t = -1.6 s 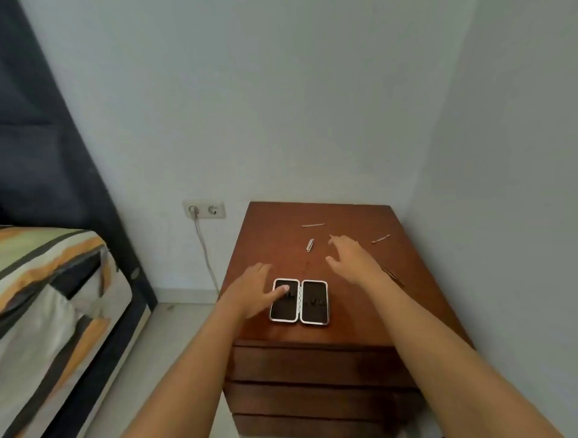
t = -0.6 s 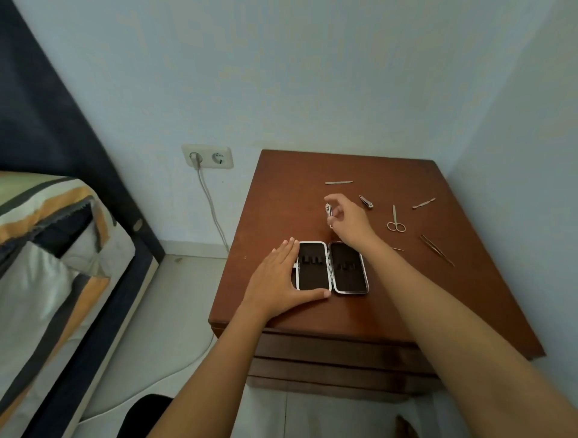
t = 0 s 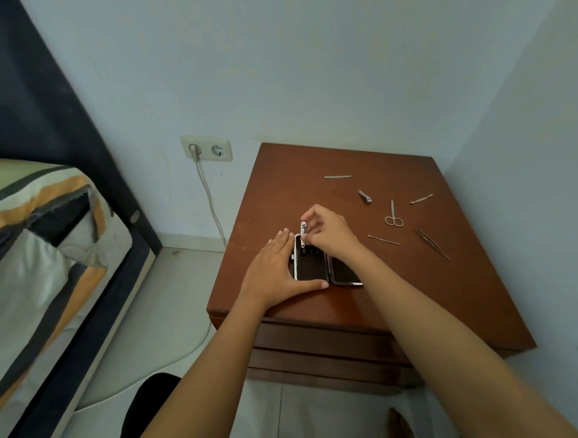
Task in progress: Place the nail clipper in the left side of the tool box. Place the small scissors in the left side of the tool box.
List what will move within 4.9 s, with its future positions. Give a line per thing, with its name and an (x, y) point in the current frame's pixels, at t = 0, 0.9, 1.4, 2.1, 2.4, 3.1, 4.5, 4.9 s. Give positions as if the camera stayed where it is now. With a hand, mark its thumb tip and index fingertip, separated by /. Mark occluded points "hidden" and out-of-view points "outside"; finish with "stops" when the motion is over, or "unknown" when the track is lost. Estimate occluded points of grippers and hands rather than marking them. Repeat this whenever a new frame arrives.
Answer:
silver nail clipper: (303, 234) (305, 255) stops
slanted silver nail clipper: (365, 196) (364, 195) (332, 216) (318, 252) stops
small scissors: (393, 216) (393, 216) (393, 216) (393, 216) (393, 216) (381, 213) (323, 282) (315, 276)
left hand: (328, 283)/(295, 227) (327, 284)/(296, 226) (329, 283)/(296, 228) (327, 283)/(297, 230) (327, 283)/(298, 230) (327, 283)/(299, 229) (306, 284)/(298, 251) (304, 283)/(298, 252)
right hand: (304, 237)/(302, 223) (360, 200)/(367, 191) (338, 213)/(332, 212) (312, 240)/(310, 239) (346, 229)/(341, 228) (391, 216)/(391, 223) (330, 289)/(340, 303) (323, 290)/(323, 284)

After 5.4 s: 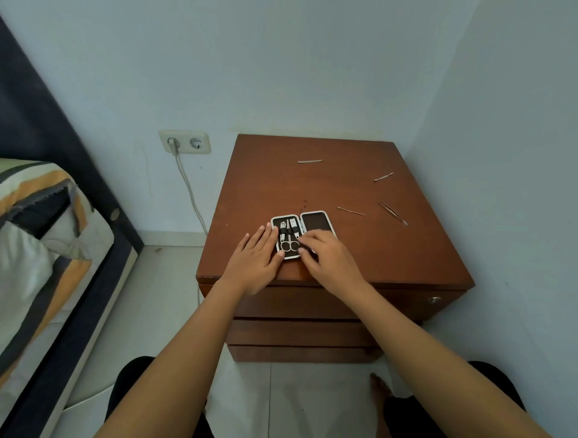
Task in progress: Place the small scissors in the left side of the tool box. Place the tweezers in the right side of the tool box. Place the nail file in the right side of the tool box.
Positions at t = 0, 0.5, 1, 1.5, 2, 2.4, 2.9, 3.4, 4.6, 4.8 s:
metal tweezers: (393, 213) (389, 209) (324, 198) (316, 224) (316, 228) stops
flat metal nail file: (311, 161) (311, 161) (311, 161) (311, 161) (311, 161) (311, 161) (307, 164) (315, 189) (313, 225) (319, 242)
left hand: (282, 249)/(276, 223) (289, 251)/(276, 222) (288, 251)/(275, 221) (289, 251)/(276, 221) (289, 250)/(276, 221) (304, 251)/(273, 210) (307, 250)/(273, 206) (308, 250)/(274, 208) stops
right hand: (302, 246)/(300, 239) (394, 215)/(393, 210) (325, 205)/(322, 181) (313, 225)/(308, 205) (317, 235)/(313, 219) (304, 189)/(312, 170) (289, 177)/(293, 168) (323, 197)/(322, 194) (321, 230)/(317, 225) (325, 248)/(322, 243)

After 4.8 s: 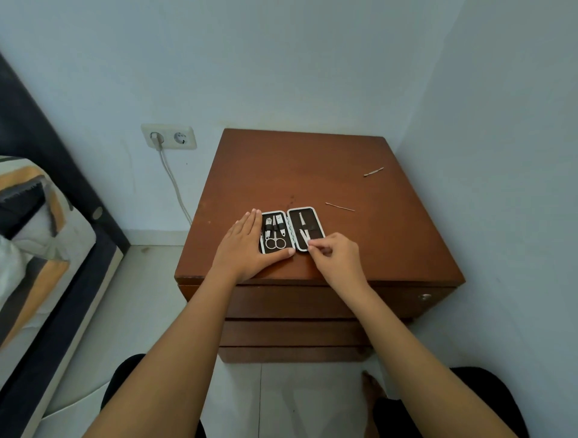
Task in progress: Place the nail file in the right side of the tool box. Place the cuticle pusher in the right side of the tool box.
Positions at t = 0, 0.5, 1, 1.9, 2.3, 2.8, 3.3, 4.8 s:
flat metal nail file: (305, 238) (298, 232) stops
metal cuticle pusher: (373, 172) (373, 172) (373, 172) (374, 185) (378, 218) (373, 224) (376, 221) (321, 238)
right hand: (311, 245)/(308, 240) (303, 244)/(302, 229) (305, 238)/(304, 225) (359, 200)/(361, 189) (380, 233)/(376, 226) (388, 229)/(387, 231) (387, 227)/(389, 232) (334, 240)/(328, 236)

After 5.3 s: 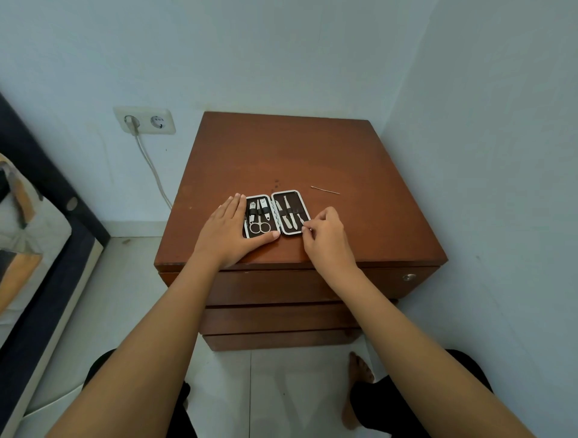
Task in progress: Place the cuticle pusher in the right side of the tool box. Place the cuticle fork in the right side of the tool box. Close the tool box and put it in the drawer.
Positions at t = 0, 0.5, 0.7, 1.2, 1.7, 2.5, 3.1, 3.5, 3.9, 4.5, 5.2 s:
checkered manicure case: (277, 215) (277, 215) (277, 215) (277, 215) (277, 215) (277, 215) (277, 215) (277, 215) (277, 215) (284, 215) (292, 218)
metal cuticle pusher: (303, 222) (303, 219) (301, 212) (300, 210) (298, 206) (298, 206) (298, 206) (298, 206) (298, 206) (298, 206) hidden
thin metal cuticle fork: (325, 190) (325, 190) (325, 190) (325, 190) (325, 190) (299, 218) (297, 217) (298, 217) (295, 211) (302, 203) hidden
left hand: (277, 234)/(244, 193) (277, 234)/(244, 192) (276, 234)/(243, 192) (277, 233)/(243, 192) (277, 233)/(243, 191) (277, 234)/(243, 192) (276, 233)/(244, 191) (277, 234)/(243, 192) (277, 234)/(242, 192) (280, 238)/(252, 199) (280, 220)/(262, 204)
right hand: (307, 222)/(307, 223) (307, 224)/(307, 229) (302, 223)/(303, 217) (296, 233)/(299, 215) (329, 197)/(336, 178) (306, 219)/(301, 222) (300, 221)/(303, 228) (305, 231)/(303, 218) (297, 230)/(298, 216) (325, 203)/(323, 210) (310, 222)/(310, 216)

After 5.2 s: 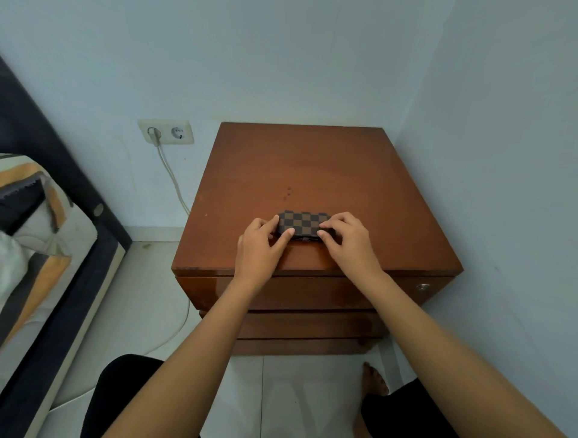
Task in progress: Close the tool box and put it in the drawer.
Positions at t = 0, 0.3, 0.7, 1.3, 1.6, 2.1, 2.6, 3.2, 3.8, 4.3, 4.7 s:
checkered manicure case: (303, 225) (305, 225) (306, 227) (306, 227) (306, 227) (306, 227) (297, 226) (300, 319) (317, 342) (317, 342) hidden
wooden drawer with lock: (309, 293) (309, 293) (309, 293) (315, 328) (322, 383) (320, 393) (320, 393) (320, 393) (320, 393) (320, 395) (317, 336)
left hand: (291, 227)/(274, 212) (289, 231)/(276, 213) (179, 257)/(168, 252) (170, 310)/(164, 299) (148, 387)/(143, 366) (178, 306)/(165, 287) (262, 245)/(245, 216) (260, 246)/(243, 219) (263, 288)/(253, 262) (285, 409)/(292, 377) (279, 338)/(287, 317)
right hand: (321, 229)/(321, 224) (325, 231)/(326, 223) (457, 266)/(464, 259) (476, 316)/(475, 308) (515, 391)/(511, 376) (456, 316)/(466, 294) (288, 238)/(291, 204) (290, 336)/(284, 294) (310, 335)/(311, 309) (347, 403)/(334, 377) (339, 332)/(330, 313)

